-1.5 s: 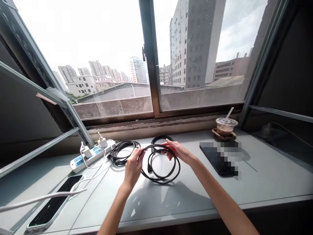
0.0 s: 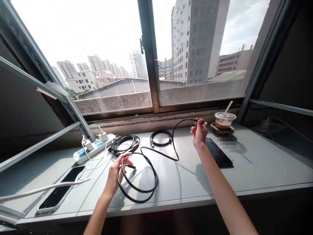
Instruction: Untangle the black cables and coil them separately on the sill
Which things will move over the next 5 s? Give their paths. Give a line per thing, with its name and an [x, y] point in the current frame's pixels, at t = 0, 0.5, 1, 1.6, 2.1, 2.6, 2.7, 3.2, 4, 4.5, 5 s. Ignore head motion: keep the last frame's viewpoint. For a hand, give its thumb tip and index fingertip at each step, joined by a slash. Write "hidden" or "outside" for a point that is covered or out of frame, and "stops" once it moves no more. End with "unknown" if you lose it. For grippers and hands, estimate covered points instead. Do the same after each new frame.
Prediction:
thick black cable with plugs: [149, 163] [151, 166] [147, 166] [142, 167] [141, 154] [141, 155] [144, 153] [148, 149] [151, 150] [148, 155] [144, 161]
left hand: [129, 158]/[130, 154] [124, 165]/[120, 162] [111, 175]/[120, 173] [132, 171]/[138, 170] [132, 170]/[138, 173] [112, 169]/[114, 169] [117, 167]/[115, 165] [122, 173]/[108, 167] [143, 175]/[143, 178] [148, 179]/[147, 183] [128, 171]/[128, 174]
right hand: [200, 118]/[194, 120] [198, 121]/[190, 122] [187, 121]/[174, 121] [158, 154]/[148, 151] [159, 153]/[152, 151] [175, 128]/[171, 134] [176, 126]/[173, 133] [184, 122]/[180, 126] [172, 128]/[169, 133] [160, 145]/[159, 147] [155, 145]/[154, 153]

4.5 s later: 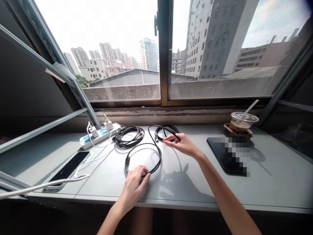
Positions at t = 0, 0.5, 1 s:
thick black cable with plugs: [152, 149] [146, 155] [151, 161]
left hand: [149, 173]/[148, 177] [129, 163]/[129, 166] [140, 162]/[132, 159]
right hand: [165, 140]/[164, 143] [160, 140]/[158, 148] [158, 154]/[160, 158]

